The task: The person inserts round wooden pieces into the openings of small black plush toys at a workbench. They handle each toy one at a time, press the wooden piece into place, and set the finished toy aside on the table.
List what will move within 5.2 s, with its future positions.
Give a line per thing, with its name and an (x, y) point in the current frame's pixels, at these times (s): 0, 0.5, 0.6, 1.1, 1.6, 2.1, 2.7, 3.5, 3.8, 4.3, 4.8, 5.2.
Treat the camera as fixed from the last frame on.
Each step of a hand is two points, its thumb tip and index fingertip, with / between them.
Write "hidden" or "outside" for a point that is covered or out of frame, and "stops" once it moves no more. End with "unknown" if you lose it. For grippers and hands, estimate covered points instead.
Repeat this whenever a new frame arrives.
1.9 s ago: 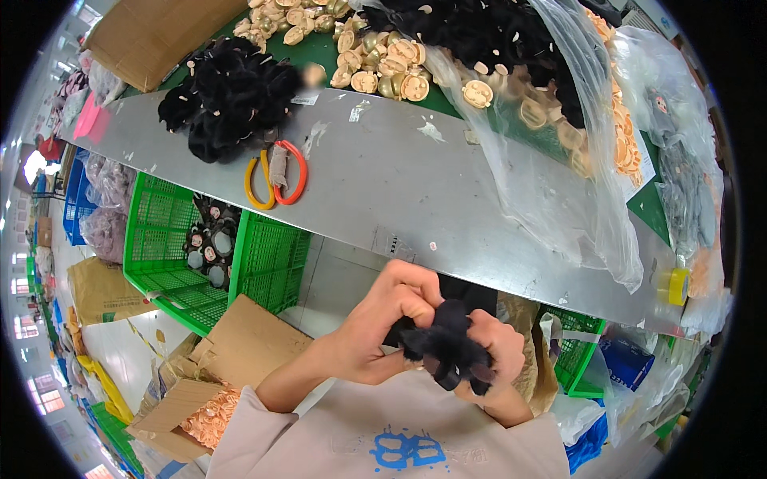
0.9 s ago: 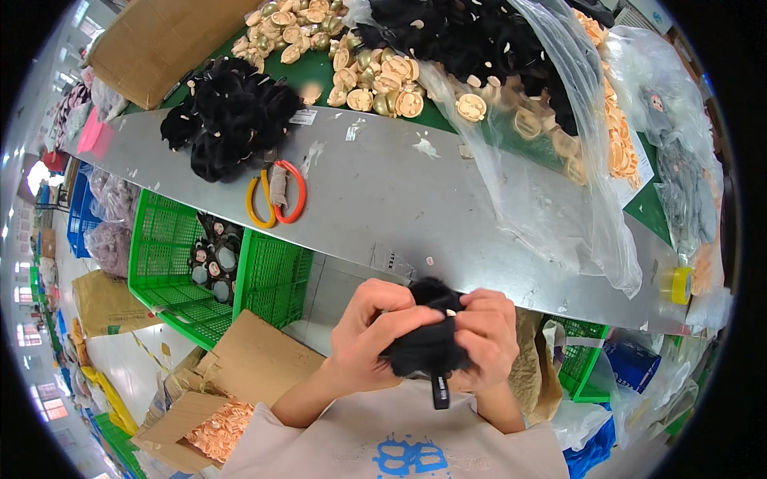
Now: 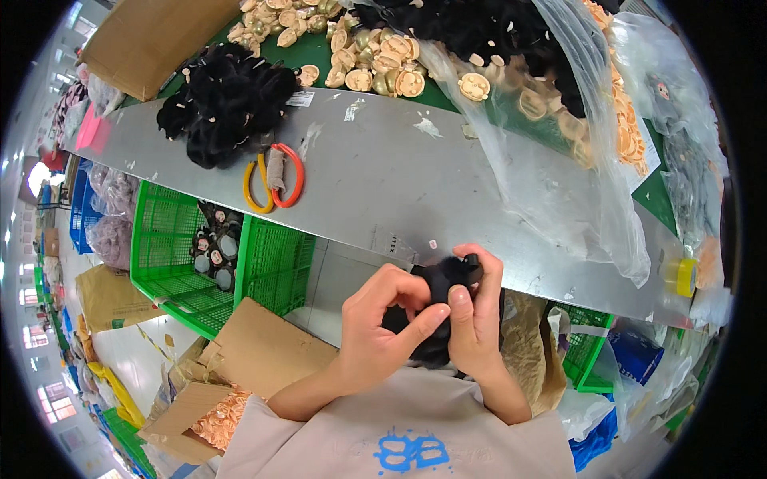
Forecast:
black plush toy: (436, 305) (445, 319) (447, 318) (447, 315) (448, 311) (440, 336) (420, 296) (424, 272) (445, 273) (445, 278) (458, 273) (428, 307)
beige slotted ring: hidden hidden hidden hidden hidden hidden hidden hidden hidden hidden (621, 249) (466, 315)
left hand: (438, 312)/(425, 297) (446, 315)/(426, 317) (444, 314)/(425, 315) (444, 317)/(422, 318) (423, 302)/(408, 296) (408, 347)/(443, 301) (413, 299)/(410, 267) (405, 284)/(399, 258) (427, 287)/(422, 258) (427, 291)/(424, 262) (451, 287)/(442, 257) (450, 313)/(455, 286)
right hand: (452, 290)/(464, 247) (443, 328)/(443, 268) (443, 327)/(444, 265) (434, 336)/(432, 268) (438, 329)/(428, 283) (455, 323)/(426, 318) (455, 233)/(445, 239) (597, 91)/(612, 73) (599, 123)/(601, 117) (623, 140)/(635, 117) (615, 268)/(627, 213) (471, 329)/(455, 278)

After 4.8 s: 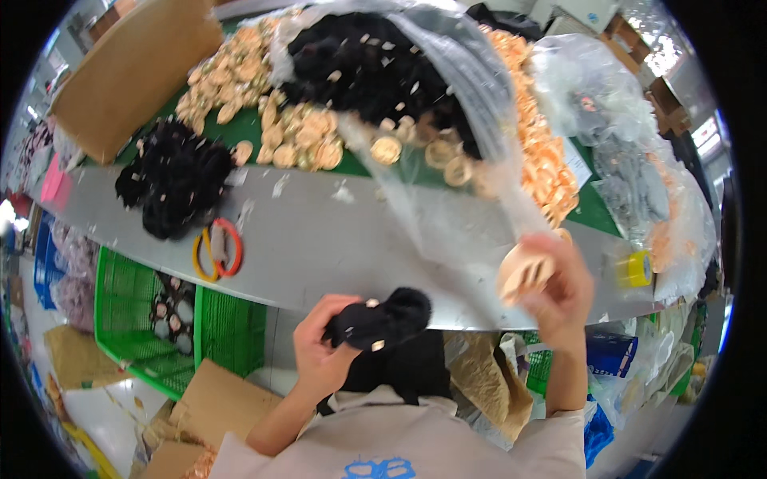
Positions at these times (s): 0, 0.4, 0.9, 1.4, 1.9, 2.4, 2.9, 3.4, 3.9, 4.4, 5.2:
black plush toy: (378, 321) (352, 353) (351, 362) (347, 344) (355, 324) (345, 314) (364, 301) (174, 196) (176, 179) (174, 172) (174, 172)
beige slotted ring: (525, 274) (381, 355) (378, 372) (368, 354) (371, 337) (363, 325) hidden hidden hidden hidden hidden
round gold and beige piece: (385, 150) (385, 150) (385, 150) (385, 150) (385, 150) (385, 150) (385, 150) (385, 150) (378, 148) (495, 108) hidden
left hand: (372, 334)/(362, 309) (374, 355)/(374, 332) (380, 369)/(363, 334) (353, 344)/(343, 319) (335, 335)/(338, 341) (343, 319)/(336, 325) (379, 325)/(365, 329) (153, 181)/(151, 182) (198, 195)/(174, 162) (213, 224)/(191, 186) (298, 313)/(289, 284)
right hand: (520, 292)/(527, 240) (390, 366)/(363, 326) (363, 335)/(369, 347) (374, 298)/(377, 330) (355, 344)/(397, 342) (348, 320)/(385, 336) (389, 272)/(386, 273) (411, 168)/(417, 160) (378, 171)/(387, 157) (501, 93)/(485, 105) (436, 148)/(445, 144)

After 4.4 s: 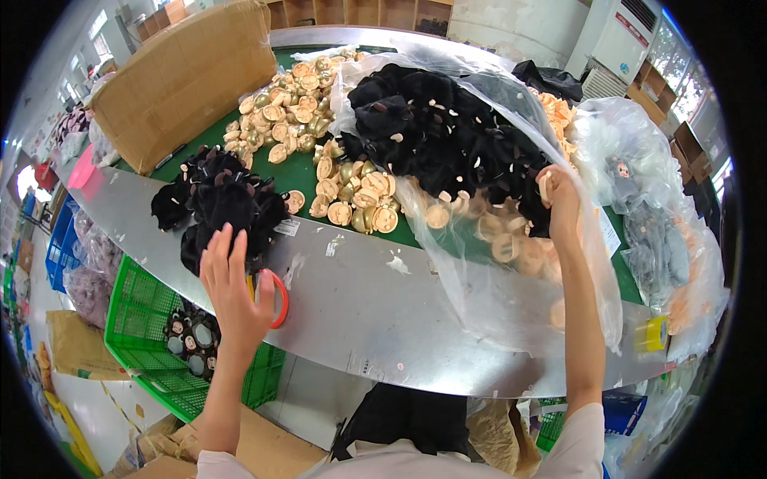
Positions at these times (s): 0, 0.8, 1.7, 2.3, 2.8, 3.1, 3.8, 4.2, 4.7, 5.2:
round gold and beige piece: (546, 187) hidden (438, 414) (438, 419) (459, 426) (444, 414) (445, 421) (428, 404) (417, 414) (438, 402)
black plush toy: hidden (488, 227) (407, 393) (401, 397) (395, 393) (384, 401) (390, 407) (384, 400) (390, 401) (398, 415)
left hand: (264, 275)/(244, 234) (342, 374)/(339, 347) (401, 387)/(390, 369) (382, 400)/(391, 381) (405, 402)/(399, 374) (392, 405)/(395, 386) (401, 408)/(405, 389) (392, 411)/(388, 402) (387, 404)/(397, 399) (385, 402)/(399, 398)
right hand: (553, 171)/(537, 182) (490, 225)/(497, 220) (432, 390)/(430, 383) (434, 393)/(429, 389) (447, 427)/(455, 398) (429, 413)/(429, 392) (427, 418)/(432, 399) (408, 394)/(423, 378) (383, 427)/(407, 391) (421, 415)/(423, 391)

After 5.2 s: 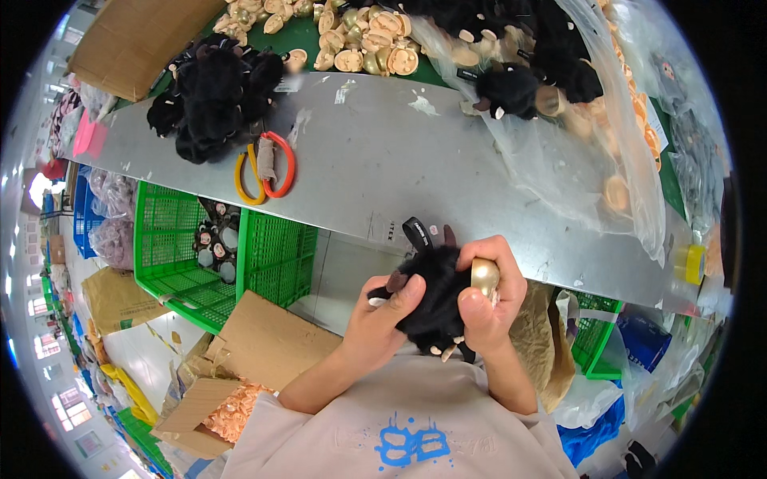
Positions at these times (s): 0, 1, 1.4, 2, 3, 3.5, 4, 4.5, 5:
round gold and beige piece: (484, 278) (467, 299) (468, 286) (447, 274) (456, 321) (463, 318) (468, 320) hidden hidden
black plush toy: (431, 296) (425, 285) (427, 289) (421, 272) (437, 299) (443, 299) (448, 300) (448, 342) (443, 379)
left hand: (416, 277)/(433, 274) (440, 306)/(437, 285) (438, 291)/(429, 285) (428, 276)/(415, 274) (434, 317)/(430, 290) (440, 316)/(439, 289) (432, 310)/(442, 294) (425, 331)/(439, 327) (423, 365)/(428, 362)
right hand: (462, 295)/(463, 263) (469, 308)/(458, 267) (446, 276)/(467, 247) (454, 266)/(458, 233) (466, 352)/(434, 273) (458, 357)/(448, 280) (450, 351)/(458, 283) (437, 368)/(454, 335) (455, 394)/(462, 381)

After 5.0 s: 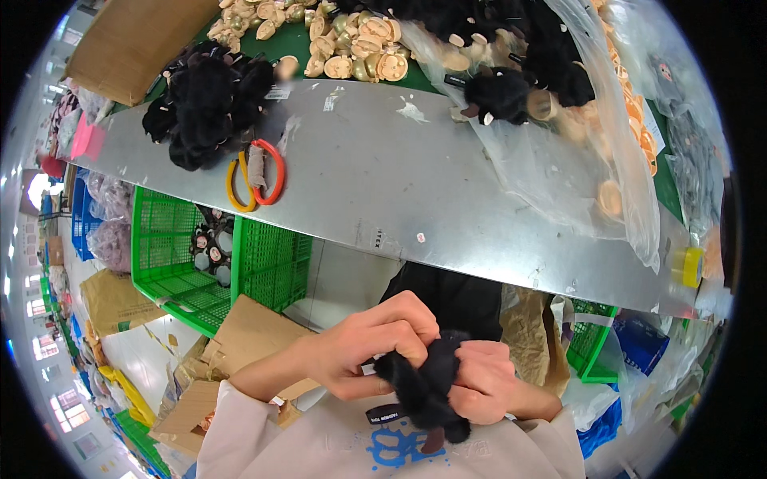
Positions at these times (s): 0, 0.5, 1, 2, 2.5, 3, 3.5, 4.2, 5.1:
black plush toy: (428, 386) (436, 344) (433, 345) (423, 286) (438, 299) (440, 317) (442, 313) (467, 330) (440, 279)
beige slotted ring: hidden hidden hidden hidden hidden hidden hidden (656, 213) (662, 245)
left hand: (408, 372)/(411, 369) (450, 339)/(406, 343) (434, 351)/(446, 330) (418, 295)/(409, 261) (432, 313)/(415, 298) (435, 305)/(418, 315) (422, 309)/(416, 300) (457, 332)/(474, 296) (439, 287)/(438, 272)
right hand: (441, 400)/(446, 387) (433, 351)/(456, 342) (444, 349)/(453, 338) (428, 333)/(458, 282) (457, 284)/(463, 243) (427, 329)/(436, 269) (446, 321)/(435, 286) (479, 326)/(455, 326) (648, 254)/(656, 245)

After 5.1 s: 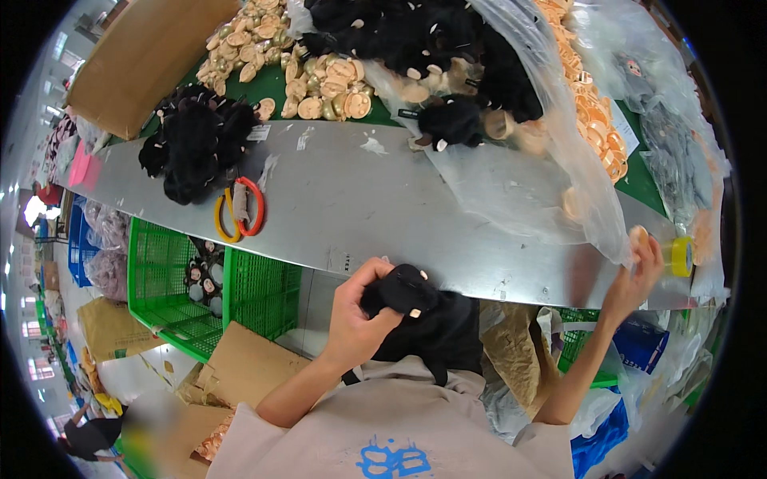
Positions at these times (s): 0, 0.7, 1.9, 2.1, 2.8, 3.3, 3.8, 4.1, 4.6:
black plush toy: (405, 295) (410, 326) (391, 329) (382, 308) (395, 283) (389, 264) (402, 273) (383, 268) (193, 144)
beige slotted ring: (639, 241) (430, 323) (418, 335) (410, 307) (412, 299) (410, 280) hidden hidden hidden
left hand: (405, 302)/(403, 288) (402, 331)/(406, 309) (415, 337)/(405, 311) (400, 318)/(393, 284) (385, 298)/(376, 296) (396, 289)/(376, 286) (410, 297)/(394, 293) (382, 276)/(368, 276) (174, 132)/(159, 122)
right hand: (627, 253)/(634, 242) (415, 349)/(443, 294) (436, 280)/(419, 322) (431, 252)/(408, 286) (397, 305)/(437, 311) (406, 270)/(417, 278) (433, 237)/(424, 232) (399, 271)/(403, 240) (447, 273)/(446, 259)

